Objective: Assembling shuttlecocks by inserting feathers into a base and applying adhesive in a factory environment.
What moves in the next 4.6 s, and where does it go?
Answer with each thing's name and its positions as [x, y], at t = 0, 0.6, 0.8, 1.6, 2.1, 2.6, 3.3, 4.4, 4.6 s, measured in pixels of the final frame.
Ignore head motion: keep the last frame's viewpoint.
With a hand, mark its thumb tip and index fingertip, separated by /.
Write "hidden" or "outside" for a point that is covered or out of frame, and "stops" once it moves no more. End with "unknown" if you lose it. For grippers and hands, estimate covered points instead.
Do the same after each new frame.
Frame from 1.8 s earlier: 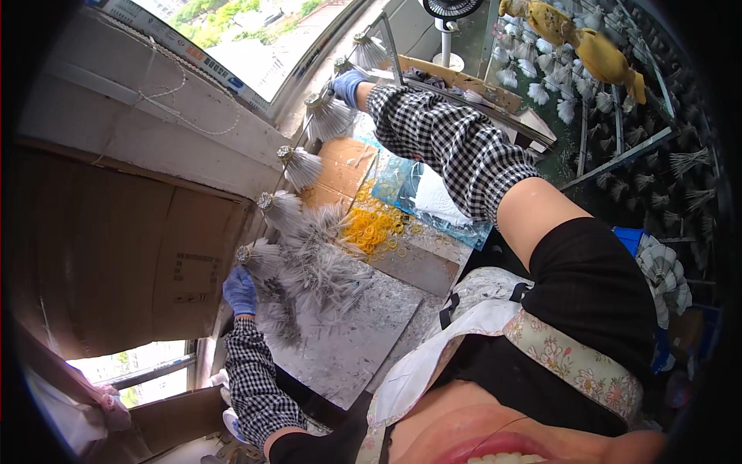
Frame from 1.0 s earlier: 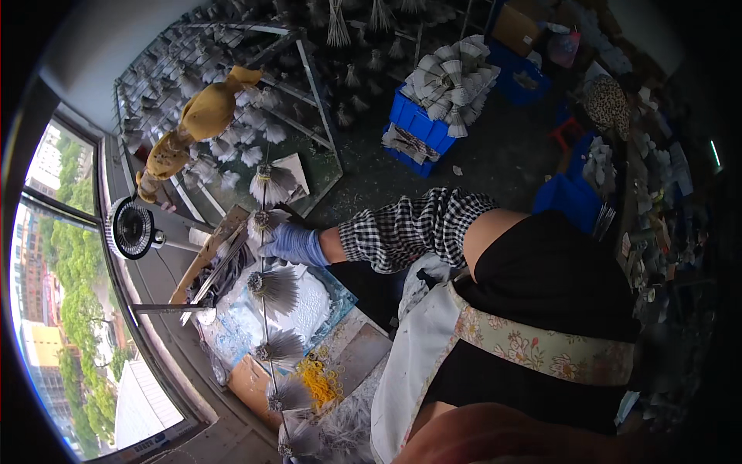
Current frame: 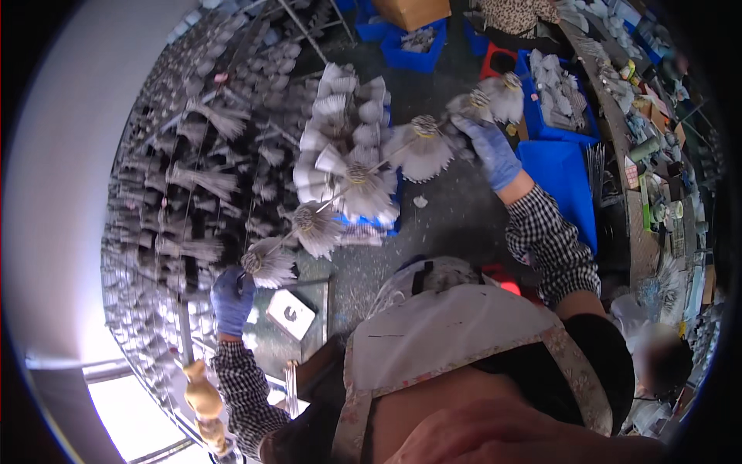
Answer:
metal rod strung with white bristle bundles: [383, 160] [423, 69] [409, 52] [276, 16] [230, 52] [230, 69] [229, 83] [241, 75] [239, 77]
left hand: [247, 278]/[243, 278] [307, 104]/[304, 100] [315, 79]/[311, 75] [219, 66]/[214, 66] [184, 108]/[178, 112] [194, 135]/[189, 138] [191, 167]/[180, 171] [197, 140]/[190, 141] [193, 150]/[186, 152]
right hand: [455, 121]/[447, 124] [499, 47]/[494, 48] [493, 26]/[488, 27] outside outside [248, 20]/[246, 23] [241, 36]/[243, 40] [255, 39]/[256, 41] [252, 39]/[252, 41]

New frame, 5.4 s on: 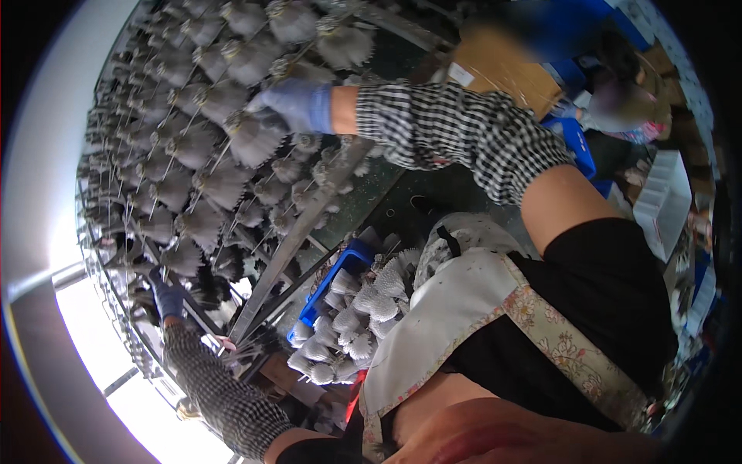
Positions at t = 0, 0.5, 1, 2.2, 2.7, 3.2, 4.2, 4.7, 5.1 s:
metal rod strung with white bristle bundles: [232, 145] [272, 116] [272, 116] hidden hidden hidden hidden hidden hidden
left hand: [169, 277]/[157, 265] [274, 218]/[263, 193] [323, 76]/[310, 86] [243, 129]/[243, 144] [247, 133]/[246, 146] [428, 161]/[432, 149] [394, 414]/[394, 411] [413, 396]/[414, 392] [361, 447]/[360, 444]
right hand: [252, 106]/[254, 112] [394, 204]/[398, 215] [538, 248]/[529, 246] [568, 169]/[561, 177] [564, 172]/[558, 182] [524, 210]/[518, 210] [340, 408]/[342, 407] outside outside

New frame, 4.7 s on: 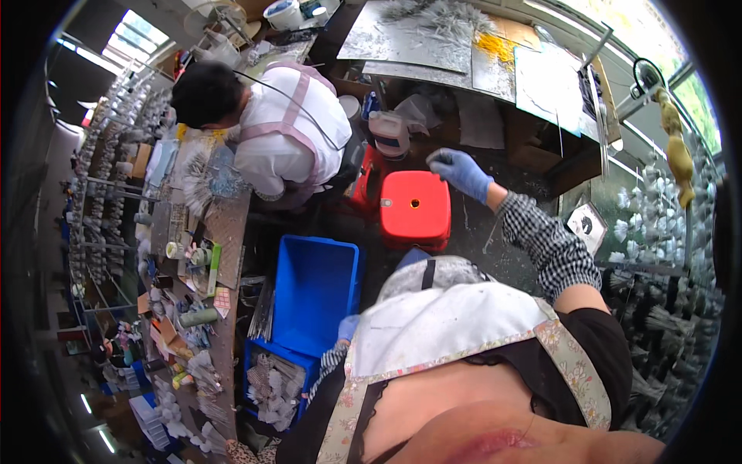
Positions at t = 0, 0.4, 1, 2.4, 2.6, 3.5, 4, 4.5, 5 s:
dark wide-bladed scraper: hidden hidden hidden [330, 169] [333, 329] outside outside outside hidden
left hand: [360, 315]/[360, 315] [379, 204]/[382, 204] [435, 210]/[436, 215] [447, 255]/[448, 255] [474, 327]/[475, 328] [466, 337]/[468, 336] [438, 432]/[437, 430] [421, 426]/[421, 422] [391, 440]/[391, 436]
right hand: [431, 167]/[428, 165] [451, 36]/[451, 36] outside [387, 126]/[389, 150] [355, 282]/[369, 296] [349, 457]/[348, 448] outside outside outside

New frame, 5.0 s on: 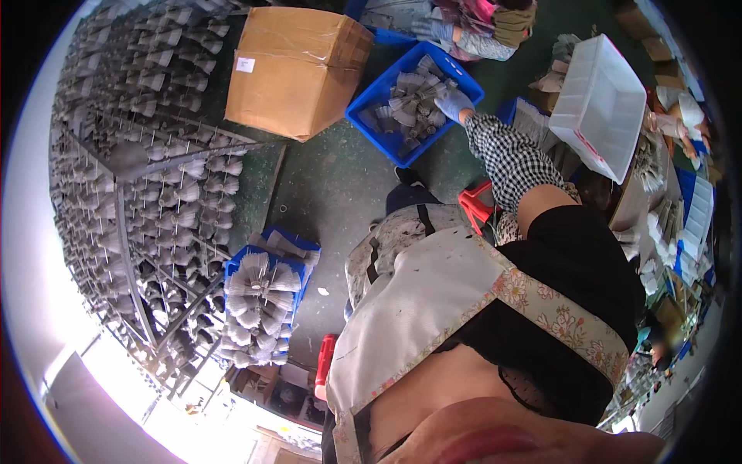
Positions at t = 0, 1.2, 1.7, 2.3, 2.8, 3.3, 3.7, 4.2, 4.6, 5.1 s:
bare thin metal rod: hidden hidden hidden hidden hidden hidden [227, 402] [228, 402] [227, 403] [247, 426]
left hand: [355, 294]/[356, 291] [416, 325]/[417, 321] [385, 373]/[385, 371] [368, 394]/[369, 391] [360, 394]/[361, 391] [311, 418]/[310, 415] [302, 418]/[300, 418] [301, 419]/[300, 419] [293, 422]/[292, 422] [288, 433]/[285, 437]
right hand: [438, 99]/[443, 97] [315, 312]/[316, 305] [295, 373]/[294, 367] [286, 370]/[287, 366] [272, 411]/[270, 408] [201, 421]/[197, 417] [228, 390]/[224, 388] [219, 383]/[218, 383] [218, 384]/[215, 384] [243, 407]/[241, 407]

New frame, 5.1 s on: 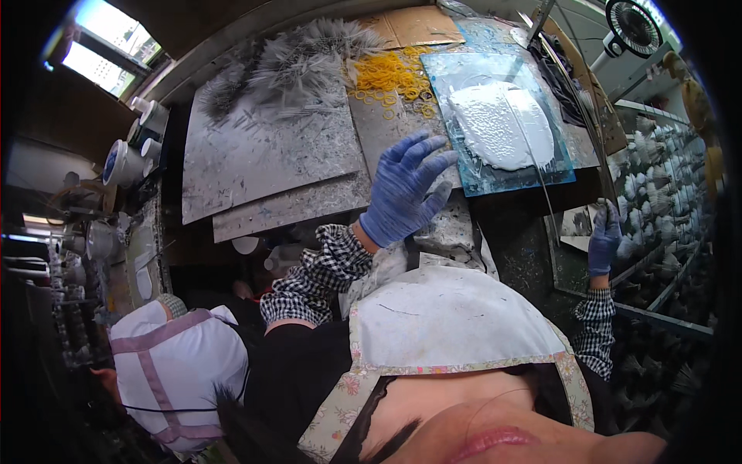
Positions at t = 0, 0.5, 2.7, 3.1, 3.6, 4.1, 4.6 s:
bare thin metal rod: [591, 122] [395, 37] hidden hidden hidden hidden hidden
left hand: [445, 180]/[453, 156] [278, 93]/[276, 91] [288, 106]/[287, 106] [294, 117]/[290, 120] [301, 151]/[299, 151] [302, 172]/[298, 166] [245, 168]/[239, 159]
right hand: [603, 211]/[605, 204] [526, 6]/outside outside outside outside outside [278, 170]/[269, 167]

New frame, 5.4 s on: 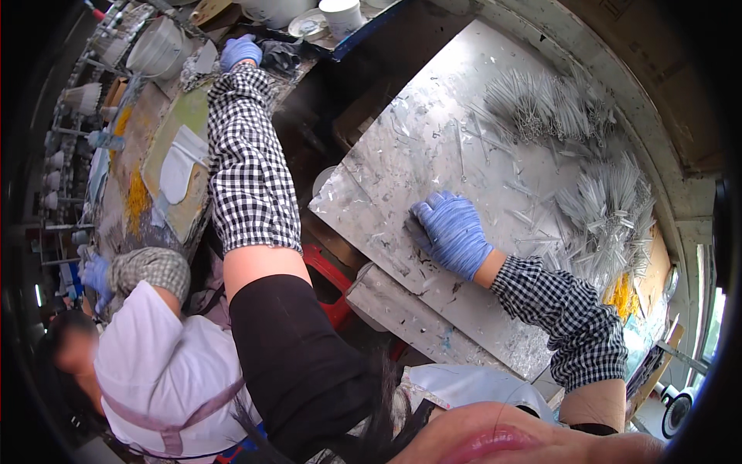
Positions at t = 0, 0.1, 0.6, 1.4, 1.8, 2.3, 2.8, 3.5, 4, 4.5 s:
small paint-stained gray rag: [201, 65] [185, 74] [197, 151] outside [379, 439] hidden hidden hidden hidden hidden
left hand: [247, 46]/[241, 41] [232, 45]/[228, 45] outside outside [384, 432]/[368, 427] outside [380, 403]/[372, 402] [369, 393]/[362, 387] [441, 372]/[438, 362] [498, 327]/[494, 320]
right hand: [412, 225]/[422, 218] [410, 227]/[418, 220] [413, 221]/[418, 214] [384, 428]/[365, 423] [387, 432]/[372, 421] [390, 401]/[388, 394] [393, 415]/[391, 406] [418, 420]/[409, 412] [485, 388]/[475, 380] [510, 352]/[503, 346]

